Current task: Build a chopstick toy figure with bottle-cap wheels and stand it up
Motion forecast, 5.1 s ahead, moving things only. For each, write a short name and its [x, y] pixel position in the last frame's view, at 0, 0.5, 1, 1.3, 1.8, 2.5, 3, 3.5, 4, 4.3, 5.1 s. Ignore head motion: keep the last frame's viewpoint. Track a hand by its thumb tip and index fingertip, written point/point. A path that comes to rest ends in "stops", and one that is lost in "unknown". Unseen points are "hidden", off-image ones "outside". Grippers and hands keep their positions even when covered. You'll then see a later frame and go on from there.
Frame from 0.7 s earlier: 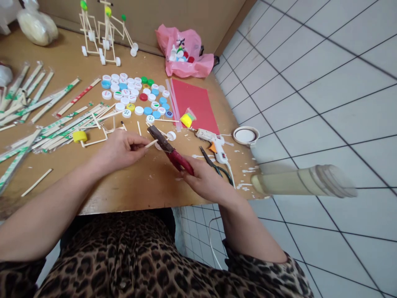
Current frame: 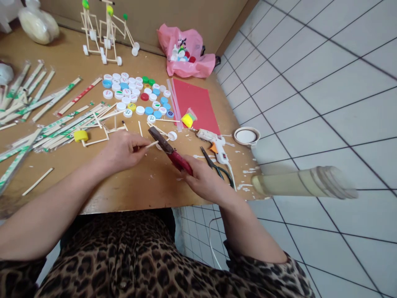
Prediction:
red-handled pliers: [171, 151] [171, 152] [216, 142] [202, 155] [195, 153] stops
bunch of short chopstick pieces: [150, 146] [151, 146] [147, 152] [146, 147] [142, 137] [145, 137] [146, 141] [146, 140] [150, 140] [151, 141] [150, 147]
left hand: [150, 148]/[150, 155] [152, 149]/[153, 152] [156, 155]/[158, 154] [155, 151]/[154, 149] [151, 139]/[146, 136] [161, 143]/[149, 137] [160, 148]/[151, 140] [161, 143]/[152, 141] [155, 146]/[157, 145] [151, 144]/[157, 146] [147, 150]/[153, 154]
right hand: [184, 174]/[164, 159] [174, 169]/[167, 167] [208, 157]/[204, 149] [199, 165]/[203, 157] [191, 160]/[200, 150] [140, 150]/[147, 118] [140, 152]/[141, 124] [136, 157]/[141, 118] [152, 134]/[150, 135] [151, 135]/[153, 138] [153, 141]/[154, 148]

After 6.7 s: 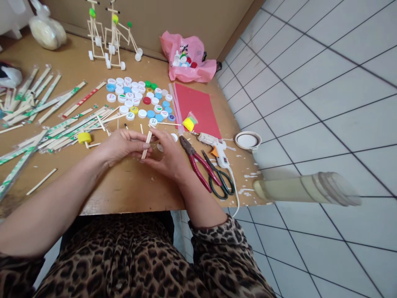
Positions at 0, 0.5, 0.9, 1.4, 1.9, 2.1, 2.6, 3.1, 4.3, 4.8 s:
bunch of short chopstick pieces: [146, 145] [145, 149] [149, 146] [146, 145] [56, 84] [51, 74] [54, 82] [59, 85] [122, 135] [121, 136]
chopstick figure frame with yellow head: [100, 129] [100, 129] [100, 129] [100, 129] [100, 129] [100, 129] [103, 129] [104, 127] [135, 122] [131, 122]
left hand: [156, 148]/[152, 144] [158, 153]/[152, 150] [156, 137]/[150, 148] [159, 148]/[150, 150] [70, 80]/[63, 80] [67, 69]/[55, 68] [63, 76]/[57, 78] [67, 78]/[64, 80] [120, 131]/[120, 130] [130, 121]/[125, 122]
right hand: [139, 157]/[142, 129] [138, 158]/[141, 137] [140, 157]/[146, 132] [136, 170]/[147, 126] [142, 144]/[138, 141] [132, 140]/[130, 140] [123, 129]/[119, 131] [122, 125]/[118, 128] [140, 115]/[134, 115] [139, 118]/[132, 120]

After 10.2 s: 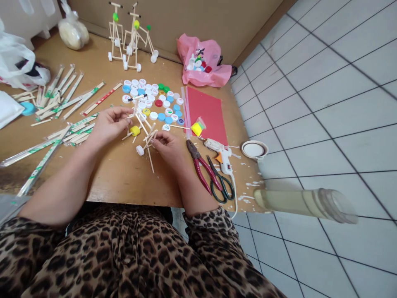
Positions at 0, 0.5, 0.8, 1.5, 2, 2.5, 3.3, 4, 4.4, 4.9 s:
chopstick axle frame with two white cap wheels: [146, 143] [148, 144] [157, 148] [166, 139] [155, 152] [157, 149] [154, 159] [250, 124] [277, 119] [152, 170]
left hand: [131, 121]/[134, 113] [132, 119]/[136, 113] [139, 121]/[142, 115] [132, 119]/[136, 114] [136, 119]/[140, 115] [126, 114]/[128, 109] [131, 119]/[135, 115] unknown
right hand: [147, 138]/[149, 139] [148, 136]/[154, 138] [156, 139]/[164, 139] [168, 134]/[175, 135] [153, 145]/[158, 146] [156, 140]/[161, 141] [151, 150]/[157, 152] [257, 124]/[247, 118] [282, 126]/[278, 123] [145, 151]/[146, 160]

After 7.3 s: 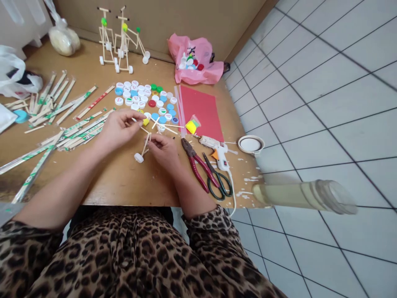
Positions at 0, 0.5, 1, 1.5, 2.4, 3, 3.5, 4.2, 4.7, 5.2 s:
chopstick figure frame with yellow head: [148, 125] [159, 127] [147, 119] [139, 120] [144, 125] [141, 127] [140, 129] [137, 126] stops
left hand: [142, 124]/[147, 121] [157, 128]/[161, 130] [144, 110]/[141, 111] [136, 122]/[137, 122] [141, 136]/[138, 131] [144, 139]/[141, 134] [149, 138]/[142, 143] [145, 136]/[140, 137] [149, 136]/[140, 136] [148, 135]/[139, 135]

